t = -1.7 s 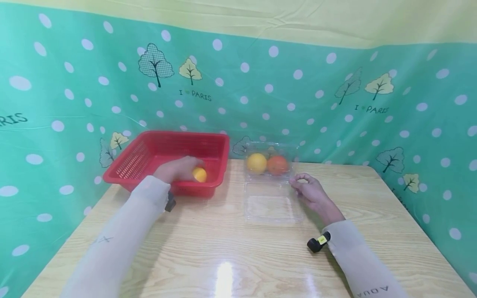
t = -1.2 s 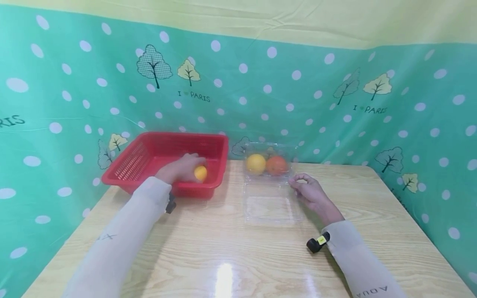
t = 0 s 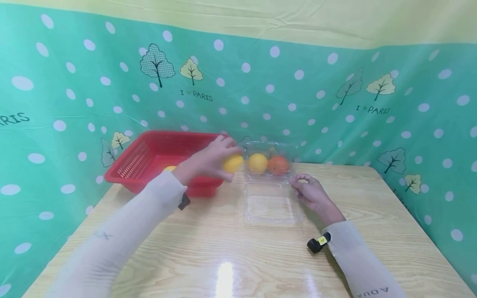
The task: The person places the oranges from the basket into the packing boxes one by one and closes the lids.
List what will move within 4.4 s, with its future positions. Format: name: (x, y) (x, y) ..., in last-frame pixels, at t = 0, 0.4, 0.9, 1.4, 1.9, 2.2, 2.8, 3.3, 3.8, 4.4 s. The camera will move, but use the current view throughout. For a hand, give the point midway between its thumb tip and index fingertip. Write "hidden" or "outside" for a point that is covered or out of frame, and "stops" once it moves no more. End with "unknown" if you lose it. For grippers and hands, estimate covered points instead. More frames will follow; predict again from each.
orange: (233, 164) (253, 182) (263, 194) (265, 201) stops
left hand: (235, 167) (256, 186) (266, 199) (268, 205) (268, 202) (258, 190) (223, 164) (191, 163) (181, 170) (182, 176)

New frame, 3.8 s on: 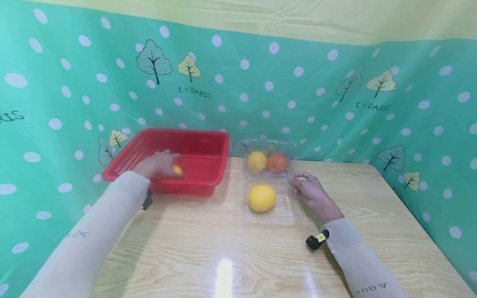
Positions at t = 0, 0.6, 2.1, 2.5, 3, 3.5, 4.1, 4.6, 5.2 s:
orange: (174, 171) (176, 171) (226, 164) (252, 173) (279, 187) (292, 200) (288, 206) (286, 205) (284, 203)
left hand: (180, 168) (180, 174) (231, 169) (258, 179) (287, 191) (298, 205) (298, 207) (296, 202) (294, 194)

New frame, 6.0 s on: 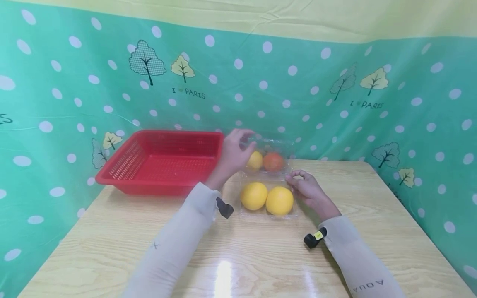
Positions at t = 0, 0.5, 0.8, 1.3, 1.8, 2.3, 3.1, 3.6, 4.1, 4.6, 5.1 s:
left hand: (253, 139) (237, 134) (240, 138) (240, 140) (240, 142) (240, 145) (240, 172) (237, 193) (237, 209) stops
right hand: (287, 178) (286, 177) (286, 177) (287, 177) (296, 148) (294, 150) (297, 176) (298, 198) (297, 213) (297, 216) (297, 218)

